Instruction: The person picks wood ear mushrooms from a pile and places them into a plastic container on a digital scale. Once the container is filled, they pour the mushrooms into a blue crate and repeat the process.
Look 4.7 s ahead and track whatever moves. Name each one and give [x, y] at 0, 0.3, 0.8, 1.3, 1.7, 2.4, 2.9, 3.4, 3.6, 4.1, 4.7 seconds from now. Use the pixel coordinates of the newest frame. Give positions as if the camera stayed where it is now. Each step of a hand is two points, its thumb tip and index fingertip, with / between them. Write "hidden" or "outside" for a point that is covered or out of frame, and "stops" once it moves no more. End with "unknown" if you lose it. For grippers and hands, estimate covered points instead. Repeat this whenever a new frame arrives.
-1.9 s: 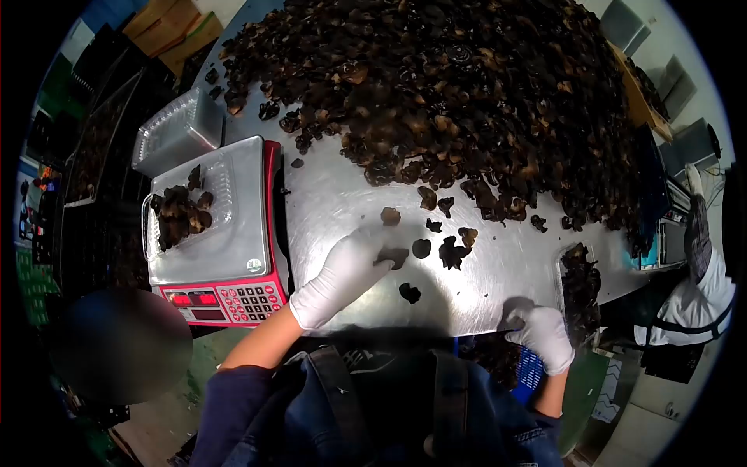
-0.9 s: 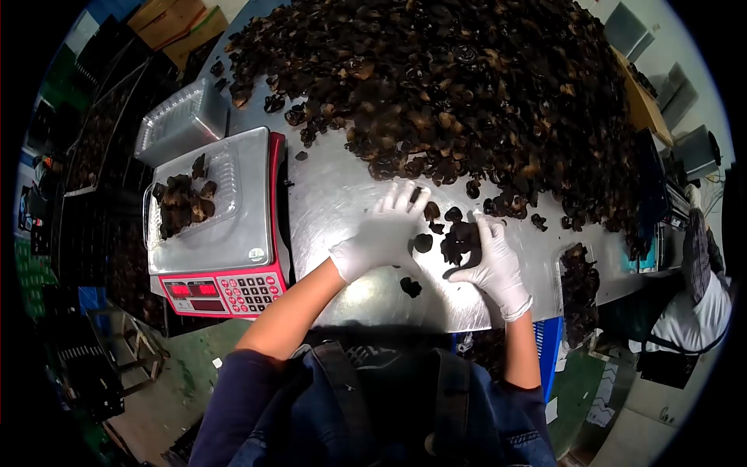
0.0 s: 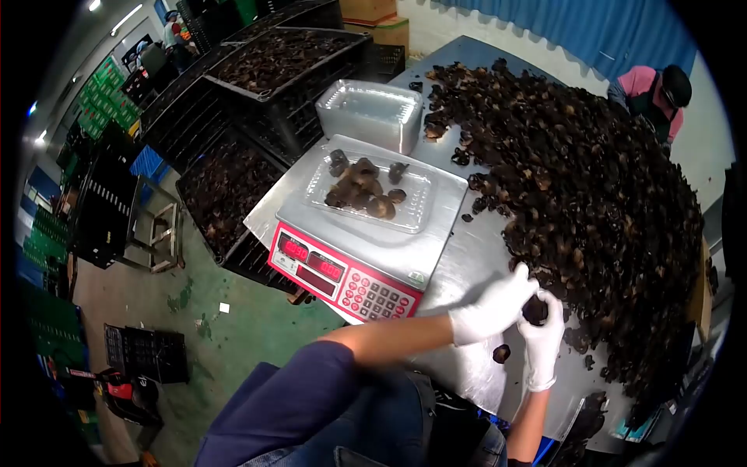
handful of wood ear mushrooms: [535, 309] [427, 187] [405, 187] [400, 193] [400, 193] [400, 193] hidden hidden hidden hidden hidden
left hand: [514, 305]/[524, 292] [407, 186]/[412, 166] [378, 193]/[378, 149] [462, 363]/[473, 347] [466, 347]/[472, 331] [495, 290]/[496, 280] [344, 170]/[341, 161] [397, 217]/[405, 200] [491, 365]/[502, 354] [522, 328]/[526, 320] [391, 219]/[396, 199]
right hand: [518, 315]/[535, 295] [416, 207]/[427, 168] [410, 217]/[419, 172] [536, 280]/[538, 274] [553, 348]/[557, 342] [538, 307]/[545, 308] [511, 456]/[518, 448] [541, 336]/[546, 327] [541, 379]/[546, 373] [552, 350]/[564, 332] [535, 311]/[541, 297]

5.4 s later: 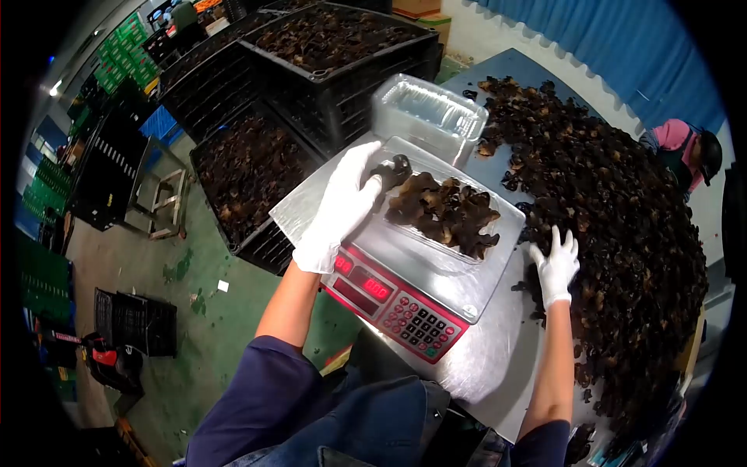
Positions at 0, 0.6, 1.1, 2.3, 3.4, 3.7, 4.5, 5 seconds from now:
clear plastic container: [432, 208] [432, 208] [432, 208] [545, 388] [553, 454] [570, 454] stops
clear plastic container: hidden hidden hidden hidden hidden hidden [445, 112] [439, 210]
wood ear mushroom piece: hidden [547, 342] [529, 271] hidden hidden hidden hidden hidden
left hand: [374, 181]/[377, 145] [358, 168]/[360, 145] [363, 175]/[362, 154] [538, 345]/[557, 336] [586, 405]/[592, 402] [531, 149]/[538, 132] [438, 121]/[441, 121] [424, 243]/[454, 233]
right hand: [534, 249]/[557, 227] [539, 348]/[558, 332] [519, 278]/[534, 253] [582, 435]/[584, 417] outside [569, 440]/[585, 442] [565, 324]/[576, 309] [533, 364]/[539, 357]

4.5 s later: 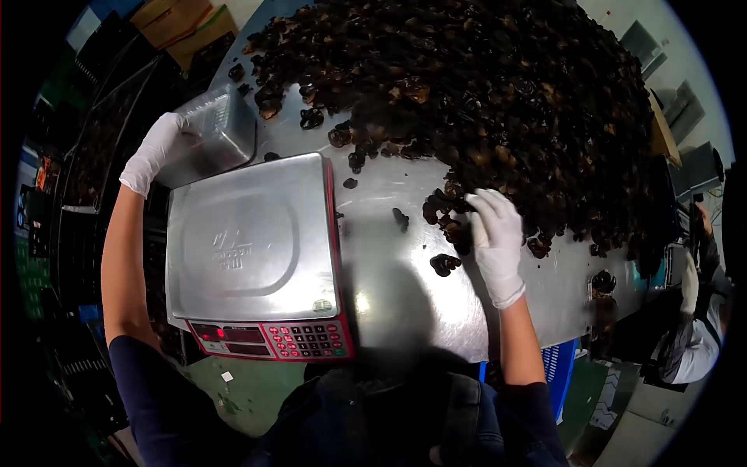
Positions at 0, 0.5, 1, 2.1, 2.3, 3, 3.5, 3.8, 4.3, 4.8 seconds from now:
clear plastic container: [198, 123] [221, 236] [226, 245] stops
large handful of wood ear mushrooms: hidden hidden hidden [447, 283] [447, 283] [447, 283] [447, 283] [447, 283] [440, 307] [440, 303]
left hand: [190, 143]/[194, 138] [227, 284]/[232, 259] [476, 256]/[481, 224] [446, 314]/[417, 263] [447, 314]/[418, 263] [444, 312]/[411, 263] [432, 332]/[423, 290] [428, 328]/[420, 287] [421, 327]/[426, 319] [419, 321]/[422, 294]
right hand: [471, 220]/[472, 195] [460, 293]/[461, 282] [517, 234]/[528, 215] [510, 285]/[516, 267] [511, 251]/[520, 231] [540, 346]/[546, 332] [468, 307]/[472, 293] [508, 319]/[511, 312] [445, 343]/[451, 320] [465, 251]/[474, 253]

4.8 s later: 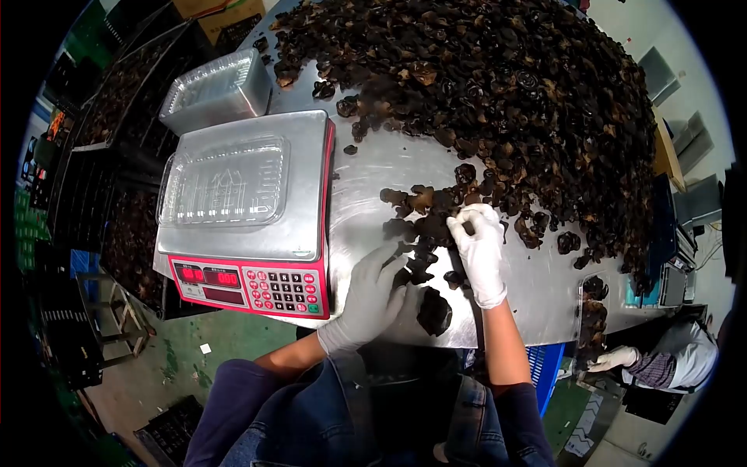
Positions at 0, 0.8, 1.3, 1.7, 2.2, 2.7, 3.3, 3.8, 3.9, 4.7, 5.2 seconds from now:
large handful of wood ear mushrooms: [423, 271] [417, 271] [421, 270] [417, 263] [415, 268] [423, 268] [424, 247] [388, 212] [301, 183] [224, 180] [224, 180]
left hand: [399, 290]/[406, 258] [391, 286]/[375, 234] [395, 272]/[381, 223] [399, 270]/[400, 235] [412, 301]/[383, 226] [401, 292]/[411, 204] [410, 268]/[410, 228] [358, 229]/[355, 190] [283, 207]/[270, 164] [190, 220]/[165, 173] [437, 297]/[448, 273]
right hand: [454, 224]/[462, 227] [453, 265]/[471, 241] [527, 350]/[547, 327] [418, 296]/[426, 267] [439, 204]/[438, 185] [412, 312]/[444, 261] [420, 272]/[429, 226] [369, 237]/[371, 186] [297, 213]/[282, 156] [385, 167]/[387, 130] [505, 261]/[514, 244]

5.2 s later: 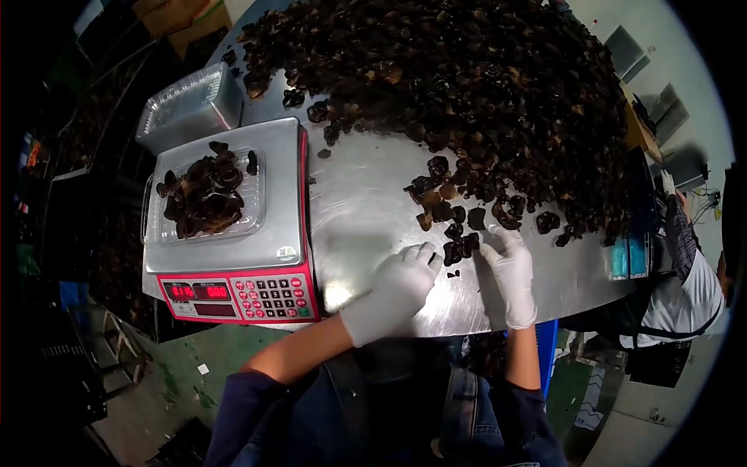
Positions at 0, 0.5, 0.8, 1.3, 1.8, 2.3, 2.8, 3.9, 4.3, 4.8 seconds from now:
left hand: [423, 288]/[431, 263] [430, 210]/[432, 192] [414, 185]/[417, 168] [433, 172]/[438, 151] [397, 180]/[399, 159] [414, 216]/[409, 175] [388, 210]/[381, 193] [426, 214]/[431, 200] [433, 226]/[440, 201] [366, 178]/[376, 155]
right hand: [486, 246]/[493, 229] [466, 224]/[468, 206] [463, 195]/[466, 185] [480, 214]/[483, 208] [447, 265]/[462, 210] [446, 241]/[457, 208] [429, 188]/[434, 193] [486, 276]/[492, 261] [475, 253]/[481, 228] [495, 278]/[502, 264]

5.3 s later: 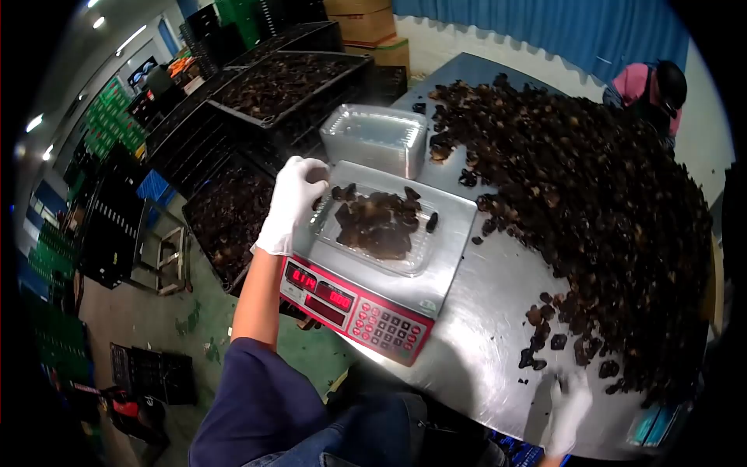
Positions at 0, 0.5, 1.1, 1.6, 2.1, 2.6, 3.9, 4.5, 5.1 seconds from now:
small bunch of wood ear mushrooms: hidden [544, 311] [551, 316] [567, 308] [329, 180] [326, 197] hidden hidden hidden
small bunch of wood ear mushrooms: [533, 353] [533, 353] [539, 359] [546, 349] [511, 277] [436, 225] hidden hidden hidden
left hand: [322, 185]/[324, 168] [333, 209]/[335, 174] [543, 333]/[553, 313] [564, 304]/[565, 302] [331, 192]/[334, 182] [323, 210]/[326, 183] [351, 260]/[358, 234] [483, 379]/[502, 359] [536, 342]/[540, 337]
right hand: [558, 384]/[564, 381] [555, 373]/[565, 360] [536, 362]/[556, 347] [537, 348]/[545, 341] [501, 291]/[508, 276] [424, 238]/[424, 210] [451, 322]/[477, 295] outside [581, 359]/[590, 347]

